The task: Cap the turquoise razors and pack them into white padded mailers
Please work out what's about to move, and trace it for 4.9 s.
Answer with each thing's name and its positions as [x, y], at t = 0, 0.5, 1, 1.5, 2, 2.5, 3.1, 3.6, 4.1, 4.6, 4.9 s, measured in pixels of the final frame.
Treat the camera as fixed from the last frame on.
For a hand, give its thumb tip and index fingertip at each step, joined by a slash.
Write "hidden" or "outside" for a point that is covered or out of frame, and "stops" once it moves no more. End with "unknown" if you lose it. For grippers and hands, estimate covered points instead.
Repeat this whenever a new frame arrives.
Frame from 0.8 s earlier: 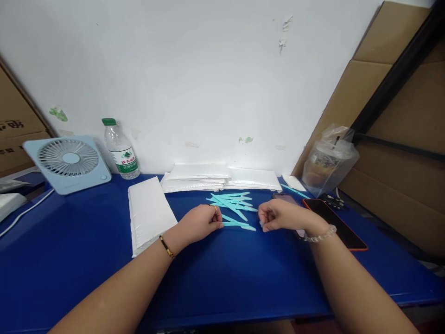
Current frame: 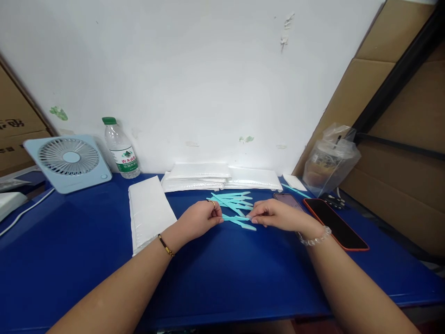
bunch of turquoise razors: [232, 202] [232, 202] [230, 214] [233, 223] [236, 186] [250, 195] [243, 197] [244, 204] [235, 182] hidden hidden
white padded mailer: [150, 213] [150, 213] [150, 213] [150, 213] [150, 213] [150, 213] [153, 215] [204, 208] [204, 193] hidden hidden
left hand: [223, 219]/[219, 220] [226, 221]/[224, 221] [228, 224]/[228, 203] [226, 228]/[227, 221] [216, 184]/[202, 156] [258, 182]/[258, 181] [129, 218]/[174, 205] [204, 219]/[220, 195] [220, 198]/[220, 169] [185, 191]/[181, 157] [191, 188]/[193, 176]
right hand: [253, 221]/[257, 228] [241, 225]/[236, 209] [239, 224]/[231, 209] [241, 226]/[235, 222] [235, 204]/[235, 204] [229, 210]/[231, 207] [232, 207]/[235, 212] [255, 204]/[252, 203] [235, 169]/[234, 172] [172, 165]/[181, 160] [171, 141]/[169, 135]

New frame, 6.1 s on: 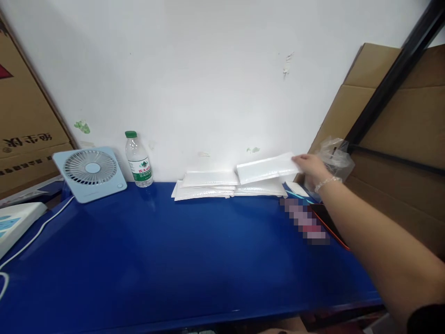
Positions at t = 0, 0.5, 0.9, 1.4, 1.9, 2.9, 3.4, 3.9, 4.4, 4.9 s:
white padded mailer: [268, 168] [263, 181] [268, 182] stops
white padded mailer: [210, 178] [210, 178] [212, 178] [208, 195] [202, 181] [180, 169] [196, 183] [177, 212] [166, 226] [166, 226]
bunch of turquoise razors: hidden hidden hidden hidden hidden [249, 201] [239, 214] [246, 219] [257, 233] [257, 233]
right hand: [293, 159]/[293, 161] [274, 173]/[276, 172] [237, 179]/[242, 186] [242, 207]/[241, 213] [248, 213]/[245, 203] [250, 194]/[253, 211] [243, 205]/[247, 208] [244, 214]/[242, 212] [255, 215]/[252, 215] [259, 217]/[257, 215]

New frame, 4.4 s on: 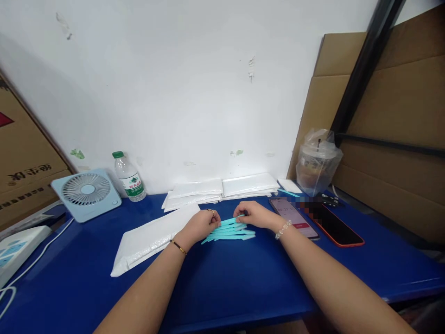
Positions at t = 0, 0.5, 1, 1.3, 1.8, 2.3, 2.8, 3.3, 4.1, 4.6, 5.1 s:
right hand: [238, 220]/[236, 219] [241, 221]/[241, 220] [242, 221]/[242, 218] [245, 222]/[246, 218] [235, 226]/[237, 222] [245, 217]/[247, 214] [245, 217]/[246, 214] [242, 225]/[244, 222] [242, 225]/[244, 222] [254, 237]/[253, 231] [246, 222]/[248, 218]

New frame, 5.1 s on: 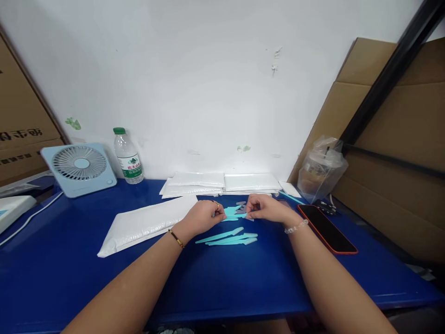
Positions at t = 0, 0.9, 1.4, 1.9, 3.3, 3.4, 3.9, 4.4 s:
turquoise razor: [232, 242] [232, 242] [232, 242] [232, 242] [225, 200] [226, 199] [232, 232] [226, 237]
left hand: [227, 215]/[223, 219] [217, 213]/[216, 214] [226, 229]/[224, 232] [228, 230]/[223, 222] [219, 203]/[215, 210] [220, 204]/[217, 211] [227, 234]/[224, 235] [218, 217]/[218, 217]
right hand: [247, 218]/[249, 214] [245, 213]/[246, 212] [245, 232]/[247, 230] [248, 230]/[247, 224] [245, 195]/[247, 200] [243, 197]/[245, 201] [246, 216]/[247, 214] [254, 220]/[250, 221]

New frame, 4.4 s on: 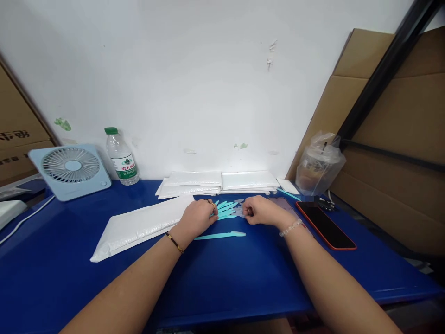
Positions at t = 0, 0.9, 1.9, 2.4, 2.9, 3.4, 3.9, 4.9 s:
turquoise razor: [224, 216] [229, 226] [224, 236] stops
turquoise razor: hidden hidden hidden [222, 213] [224, 216] [226, 221] [229, 226] [220, 227]
left hand: [216, 217]/[216, 217] [217, 222]/[214, 228] [216, 220]/[214, 222] [220, 220]/[219, 216] [215, 217]/[213, 221] [214, 220]/[213, 223] [223, 227]/[219, 227] [212, 206]/[209, 208]
right hand: [253, 219]/[248, 220] [246, 227]/[245, 227] [247, 219]/[246, 222] [248, 213]/[246, 213] [247, 214]/[245, 215] [248, 220]/[244, 220] [239, 224]/[240, 224] [244, 202]/[243, 204]

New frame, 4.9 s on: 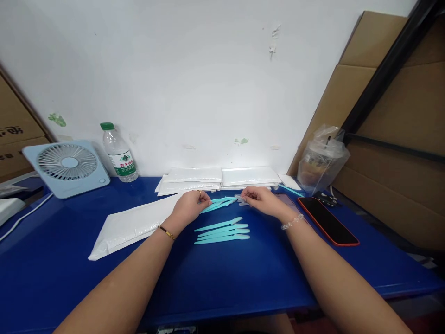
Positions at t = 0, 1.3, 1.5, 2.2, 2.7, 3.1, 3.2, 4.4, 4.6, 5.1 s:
turquoise razor: [218, 200] [224, 215] [224, 215] [224, 215] [224, 215] hidden hidden hidden hidden hidden
turquoise razor: hidden [221, 205] [222, 205] [225, 207] [226, 207] [225, 215] [225, 215] hidden hidden hidden
left hand: [212, 202]/[209, 205] [213, 206]/[212, 209] [214, 207]/[213, 210] [216, 207]/[216, 211] [220, 206]/[220, 210] [215, 208]/[215, 206] [212, 207]/[212, 210] [217, 208]/[216, 208] [212, 209]/[212, 210] [205, 204]/[205, 210]
right hand: [245, 198]/[243, 200] [243, 203]/[242, 205] [242, 205]/[242, 208] [244, 207]/[243, 211] [242, 210]/[239, 212] [244, 206]/[242, 205] [246, 205]/[245, 207] [242, 195]/[241, 196] [246, 199]/[246, 200] [246, 203]/[235, 202]

